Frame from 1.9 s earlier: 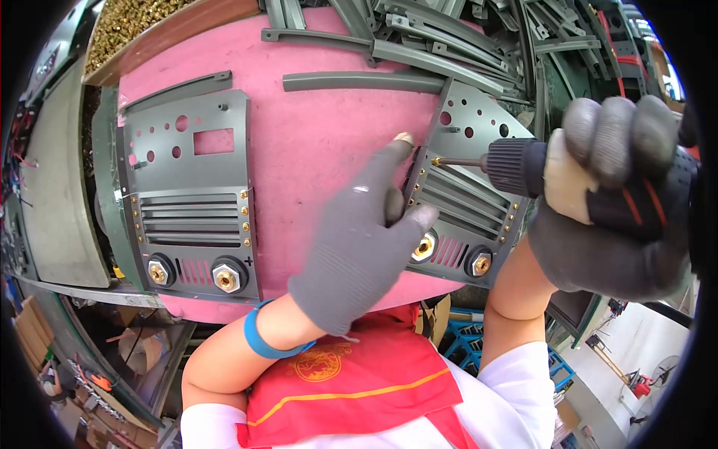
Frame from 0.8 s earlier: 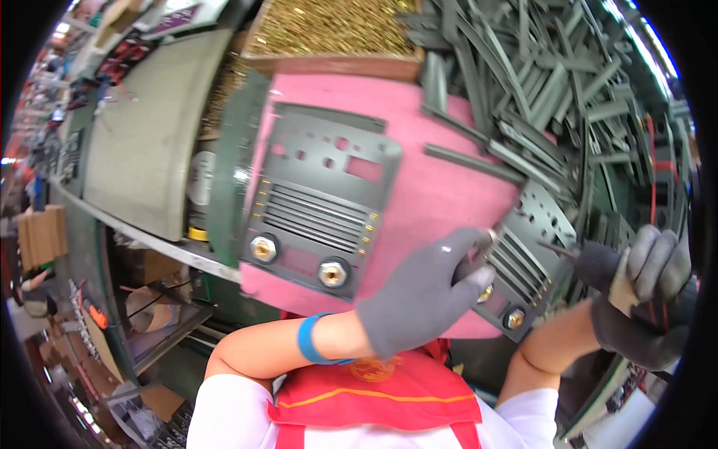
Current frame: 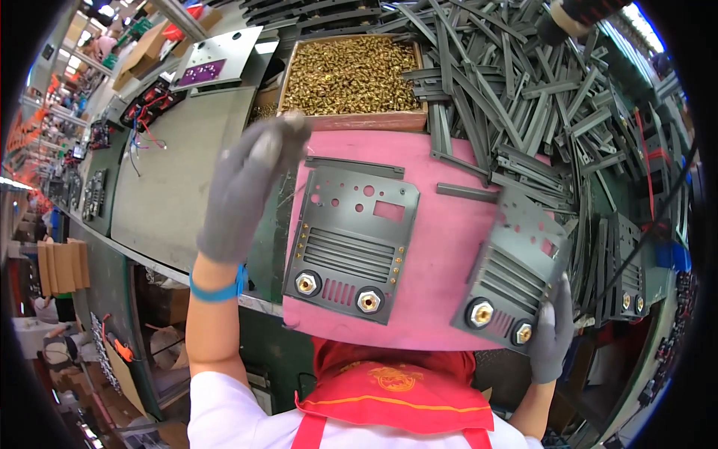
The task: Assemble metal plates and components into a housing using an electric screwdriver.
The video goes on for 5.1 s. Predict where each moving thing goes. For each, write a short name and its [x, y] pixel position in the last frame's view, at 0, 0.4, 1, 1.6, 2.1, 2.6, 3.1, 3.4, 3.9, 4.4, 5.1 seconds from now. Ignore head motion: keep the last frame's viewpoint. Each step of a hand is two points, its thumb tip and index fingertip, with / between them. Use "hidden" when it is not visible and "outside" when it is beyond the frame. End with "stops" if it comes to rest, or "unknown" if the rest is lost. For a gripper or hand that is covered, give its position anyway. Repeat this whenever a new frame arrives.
gray panel with fitted louvers: [512, 269] [353, 237] [511, 272] [628, 260] [633, 224] [632, 222] hidden hidden hidden hidden hidden
gray panel with fitted louvers: [353, 241] [348, 249] [500, 282] [616, 266] [623, 232] [622, 232] hidden hidden hidden hidden hidden
gray metal slat: [467, 193] [467, 193] [467, 193] [467, 193] [467, 193] [487, 203] [407, 267] [407, 267] [405, 268] [403, 268] [413, 277]
gray metal slat: hidden hidden hidden hidden hidden hidden [375, 267] [388, 268] [392, 303] [383, 303] [343, 300]
gray metal slat: hidden hidden hidden hidden hidden hidden [488, 227] [441, 228] [421, 230] [421, 230] [416, 259]
gray metal slat: hidden hidden hidden hidden hidden hidden [504, 192] [462, 199] [457, 188] stops
left hand: [269, 130]/[298, 121] [268, 223]/[283, 206] [456, 332]/[445, 273] [628, 327]/[617, 318] [411, 214]/[429, 188] [448, 210]/[460, 193] [325, 261]/[320, 233] [353, 291]/[353, 273] [358, 290]/[362, 274] [336, 277]/[338, 259] [308, 297]/[313, 283]
right hand: [547, 307]/[561, 275] [404, 274]/[435, 223] [566, 292]/[570, 250] [657, 290]/[657, 263] [654, 259]/[655, 245] [560, 212]/[554, 166] [537, 227]/[535, 207] [488, 239]/[488, 215] [456, 301]/[450, 283] [446, 303]/[436, 290] [443, 296]/[433, 278]

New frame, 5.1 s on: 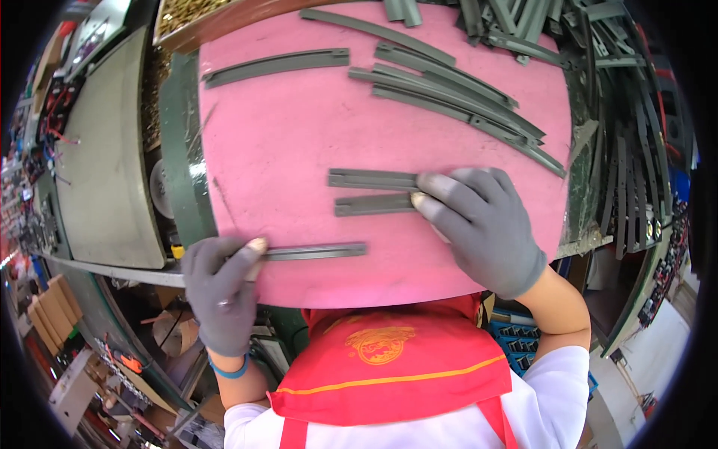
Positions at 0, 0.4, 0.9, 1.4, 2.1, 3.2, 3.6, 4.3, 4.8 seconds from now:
gray metal slat: [393, 203] [476, 266] stops
gray metal slat: [305, 251] [324, 242] stops
gray metal slat: [393, 180] [469, 228] stops
gray metal slat: [447, 73] [447, 73] [447, 73] [447, 73] [447, 73] [447, 73] [447, 73] [447, 73] [430, 68]
gray metal slat: [518, 143] [506, 139] [459, 203] [464, 212] stops
gray metal slat: hidden hidden [458, 160] [446, 179] stops
gray metal slat: hidden hidden [453, 135] [443, 159] [436, 161] stops
gray metal slat: hidden hidden hidden hidden [430, 126] [434, 136] [284, 168] [272, 214] [272, 214]
gray metal slat: hidden hidden hidden hidden [433, 105] [420, 93] [394, 88] [383, 120] [280, 195]
gray metal slat: hidden hidden hidden hidden hidden hidden [404, 95] [441, 133] [468, 156]
left hand: [260, 261]/[259, 243] [347, 187]/[351, 132] [382, 164]/[394, 138] [367, 159]/[373, 127] [367, 124]/[371, 95] [365, 130]/[383, 108] [211, 194]/[215, 174] [319, 122]/[329, 103] [219, 190]/[211, 155]
right hand: [439, 226]/[421, 204] [545, 175]/[548, 157] [517, 202]/[509, 185] [519, 167]/[493, 142] [506, 136]/[495, 114] [486, 118]/[479, 96] [487, 107]/[481, 93] [511, 149]/[505, 130] [509, 95]/[501, 72]

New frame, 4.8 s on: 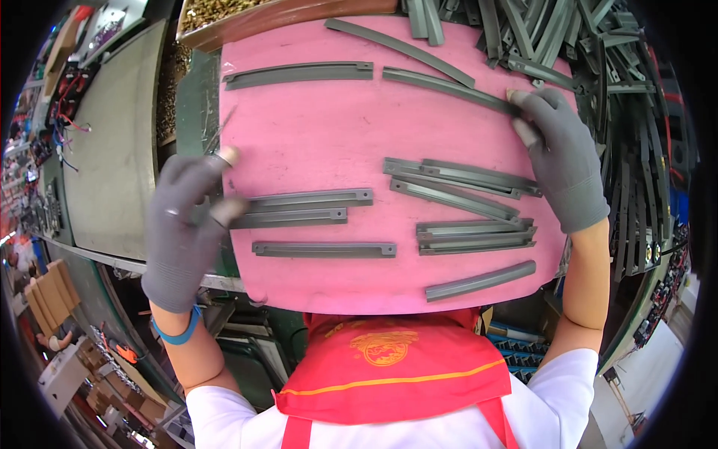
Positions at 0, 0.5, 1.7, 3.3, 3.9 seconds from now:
gray metal slat: [298, 72] [246, 91] [312, 128] stops
gray metal slat: [451, 89] [396, 125] [292, 169] stops
left hand: [235, 191]/[230, 155] [195, 118]/[191, 90] [431, 276]/[429, 202] [486, 230]/[511, 200] [487, 222]/[503, 206]
right hand: [523, 118]/[517, 95] [477, 124]/[466, 112] [493, 224]/[484, 203] [575, 172]/[574, 146] [564, 174]/[563, 149]

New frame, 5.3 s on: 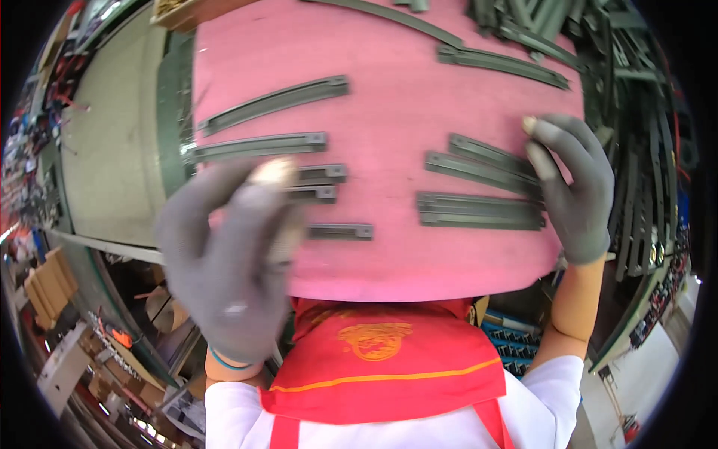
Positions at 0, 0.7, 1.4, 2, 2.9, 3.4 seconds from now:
gray panel with open window: hidden hidden hidden hidden [476, 309] [246, 209]
gray panel with open window: hidden hidden [650, 65] [631, 35] [528, 201] [522, 177]
gray metal slat: [275, 103] [258, 58] [267, 63] stops
gray metal slat: [325, 231] [279, 200] [273, 196] [273, 196] [273, 196] hidden
gray metal slat: [309, 194] [269, 184] hidden hidden [244, 213] hidden
left hand: [293, 205]/[281, 168] [243, 217]/[246, 191] [323, 213]/[257, 142] unknown
right hand: [534, 144]/[531, 124] [329, 74]/[324, 68] unknown

